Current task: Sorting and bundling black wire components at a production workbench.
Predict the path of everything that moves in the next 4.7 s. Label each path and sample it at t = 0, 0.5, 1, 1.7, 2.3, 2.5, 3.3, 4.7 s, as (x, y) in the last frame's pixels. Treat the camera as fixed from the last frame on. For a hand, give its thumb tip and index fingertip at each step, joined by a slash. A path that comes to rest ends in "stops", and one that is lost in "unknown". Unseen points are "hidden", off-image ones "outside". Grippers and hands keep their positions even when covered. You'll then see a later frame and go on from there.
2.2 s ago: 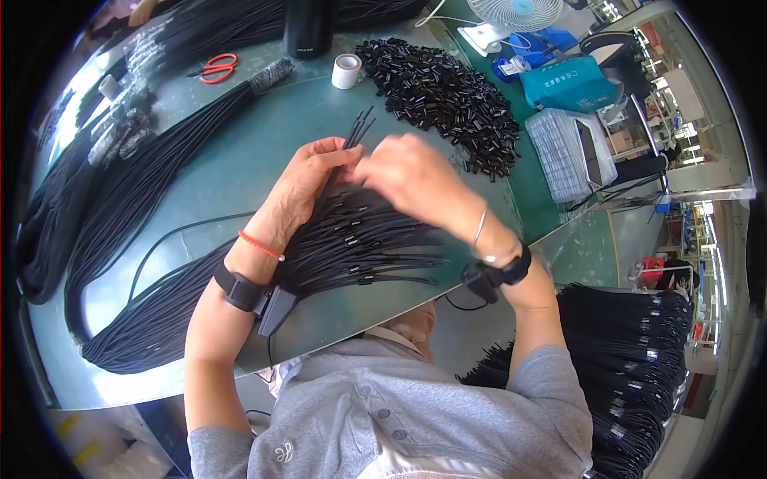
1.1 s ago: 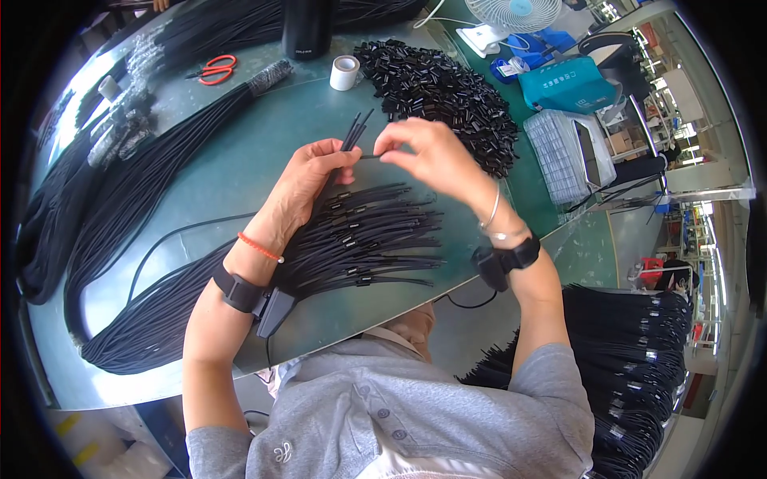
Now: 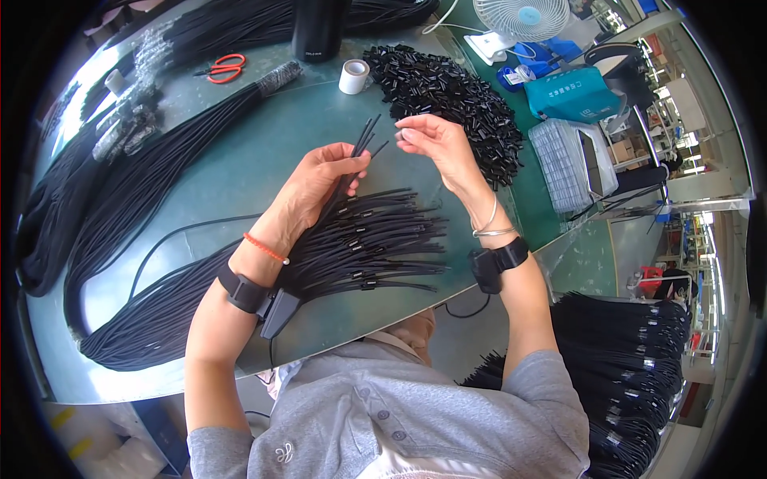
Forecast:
long black cord bundle: (319, 251) (320, 252) (319, 252) (319, 252) (321, 252) (321, 252) (322, 252) (224, 282)
small black plastic sleeve: (399, 134) (366, 190) hidden hidden hidden hidden hidden hidden
small black plastic sleeve: hidden hidden (402, 123) (376, 162) hidden hidden hidden hidden
left hand: (369, 157)/(365, 159) (370, 158)/(366, 160) (363, 157)/(364, 156) (368, 162)/(370, 163) (363, 155)/(363, 156) (366, 159)/(364, 159) (365, 154)/(364, 159) (180, 200)/(176, 172)
right hand: (402, 136)/(401, 128) (373, 192)/(373, 181) (412, 133)/(409, 124) (384, 164)/(384, 159) (409, 141)/(406, 131) (406, 141)/(403, 133) (424, 132)/(419, 123) (415, 204)/(412, 181)

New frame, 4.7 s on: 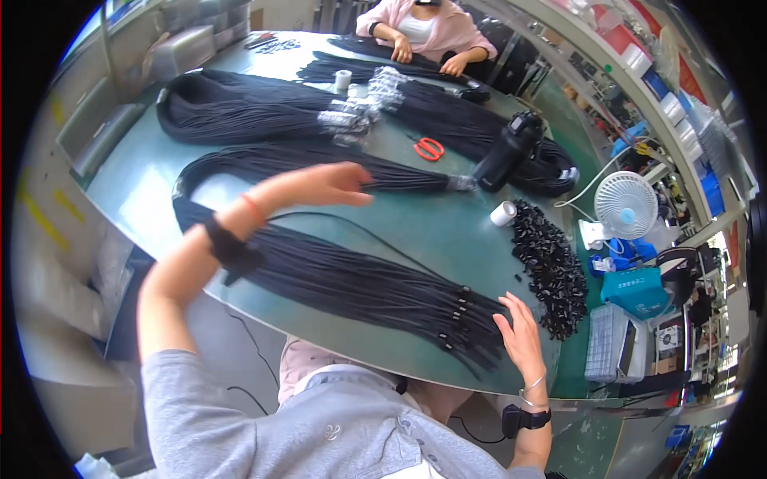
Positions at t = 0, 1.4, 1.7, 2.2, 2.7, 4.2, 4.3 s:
long black cord bundle: (342, 278) (373, 296) (389, 295) (396, 299) (424, 295) (328, 71) (334, 72)
left hand: (365, 204)/(367, 185) (413, 286)/(420, 265) (416, 289)/(417, 270) (426, 294)/(425, 291) (452, 293)/(449, 285) (332, 69)/(350, 104) (334, 70)/(357, 98)
right hand: (498, 317)/(505, 301) (471, 349)/(497, 329) (476, 342)/(498, 323) (475, 338)/(492, 333) (502, 331)/(519, 316) outside outside

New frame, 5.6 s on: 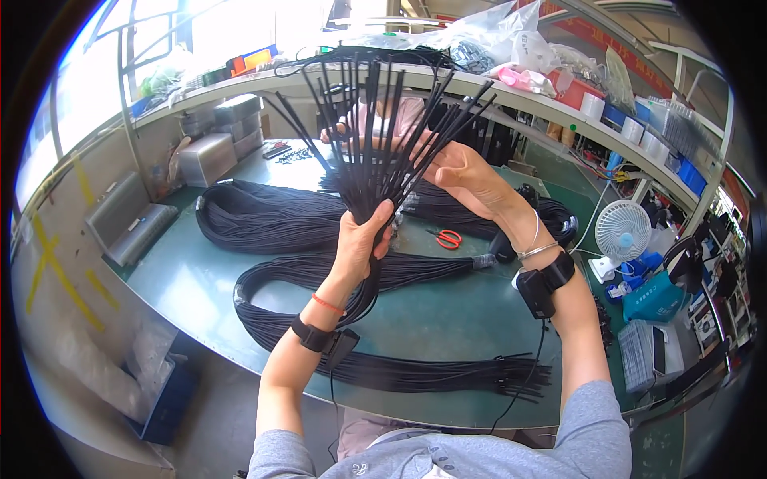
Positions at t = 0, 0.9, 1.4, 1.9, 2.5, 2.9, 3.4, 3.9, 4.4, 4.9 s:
long black cord bundle: (367, 198) (402, 206) (290, 189) (284, 201) (324, 245) (300, 224) (282, 227) (292, 240) (354, 292) (376, 316)
left hand: (386, 201)/(391, 217) (386, 164)/(395, 160) (237, 279)/(234, 246) (272, 282)/(272, 262) (342, 190)/(330, 164) (284, 286)/(273, 262) (276, 294)/(274, 274) (278, 237)/(270, 212) (290, 299)/(285, 289) (443, 390)/(467, 347)
right hand: (442, 176)/(408, 134) (380, 121)/(381, 126) (335, 2)/(329, 16) outside outside outside outside outside (515, 208)/(505, 210) (515, 268)/(502, 270)

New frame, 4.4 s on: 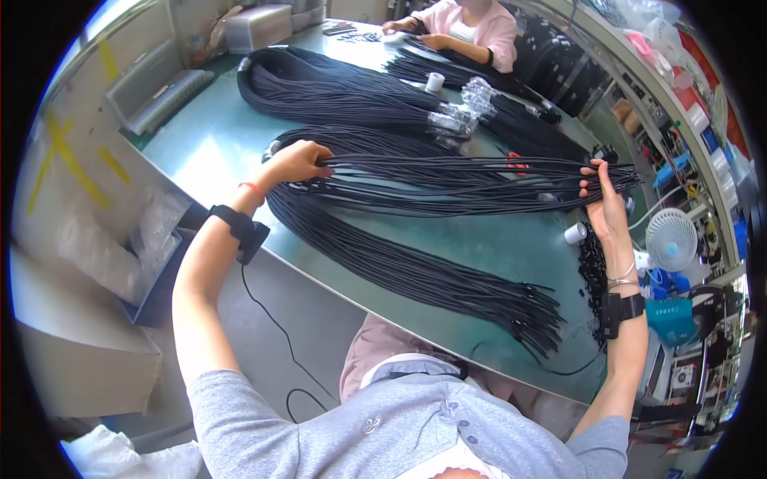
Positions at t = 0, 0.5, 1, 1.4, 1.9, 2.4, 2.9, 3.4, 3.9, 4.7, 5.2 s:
long black cord bundle: (413, 186) (421, 219) (424, 275) (515, 212) (469, 143) (468, 138) (510, 155) (443, 84) (387, 107) (362, 107) (330, 107)
left hand: (332, 177)/(328, 166) (476, 320)/(516, 283) (496, 305)/(508, 291) (536, 227)/(527, 224) (467, 142)/(495, 161) (468, 133)/(488, 166) (511, 157)/(507, 199) (441, 49)/(456, 56) outside outside (274, 196)/(275, 177)
right hand: (604, 163)/(592, 160) (578, 221)/(564, 216) (609, 284)/(605, 271) (573, 190)/(544, 148) (532, 61)/(487, 47) (507, 84)/(489, 70) (525, 94)/(500, 85) outside outside unknown

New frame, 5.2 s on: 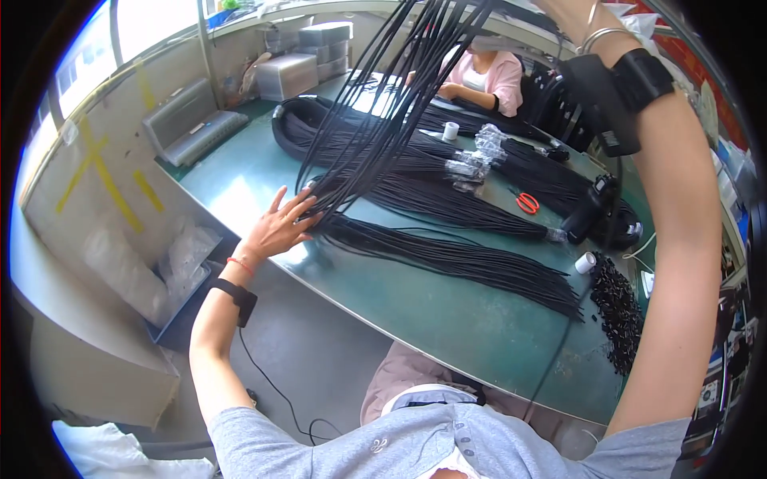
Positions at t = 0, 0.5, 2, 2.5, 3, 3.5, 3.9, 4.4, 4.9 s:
long black cord bundle: (360, 156) (374, 198) (408, 285) (408, 285) (408, 285) (383, 269) (372, 260) (368, 257) (380, 227)
small white roll of wrapping film: (585, 263) (585, 263) (585, 263) (591, 268) (382, 215) stops
left hand: (309, 232)/(311, 215) (335, 218)/(334, 217) (393, 291)/(396, 254) (401, 295)/(411, 262) (390, 308)/(403, 276) (370, 263)/(380, 247) (361, 263)/(361, 248) (372, 222)/(374, 209) (376, 214)/(375, 208)
right hand: outside (630, 114)/(613, 114) (607, 289)/(606, 281) (588, 264)/(592, 252) (385, 220)/(396, 207) (386, 288)/(395, 258) (387, 267)/(390, 255) (386, 260)/(386, 255) (398, 235)/(398, 207)

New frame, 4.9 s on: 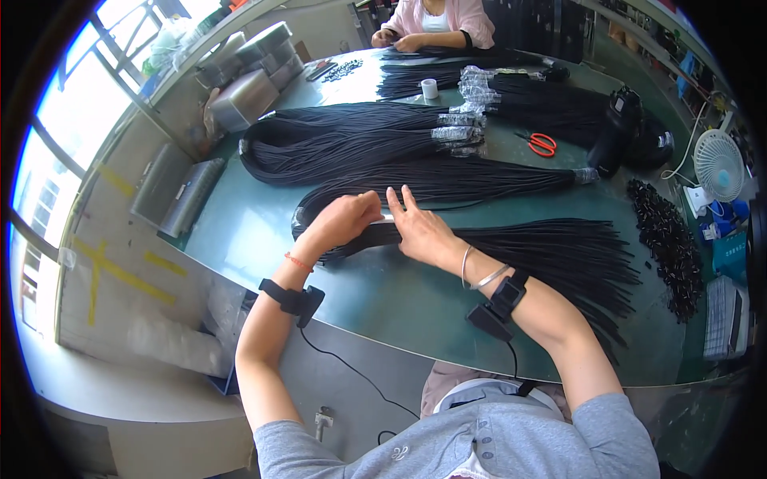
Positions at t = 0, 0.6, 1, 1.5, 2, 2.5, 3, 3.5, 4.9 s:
long black cord bundle: (383, 235) (397, 248) (385, 252) (381, 261) (390, 255) (393, 255) (406, 263) (402, 259) (403, 271)
small white roll of wrapping film: (382, 216) (379, 251) (381, 265) (374, 235) (368, 276) (357, 232) (351, 260) (358, 218) hidden
left hand: (374, 222)/(371, 216) (375, 263)/(385, 243) (381, 243)/(378, 219) (364, 232)/(366, 217) (362, 287)/(371, 268) (360, 247)/(364, 225) (364, 269)/(351, 242) (372, 224)/(353, 209) (294, 220)/(297, 192)
right hand: (407, 236)/(396, 205) (405, 260)/(393, 249) (400, 262)/(399, 250) (395, 266)/(392, 257) (392, 267)/(387, 267) (391, 257)/(388, 243) (377, 278)/(383, 276) (369, 268)/(393, 269) (608, 220)/(603, 203)

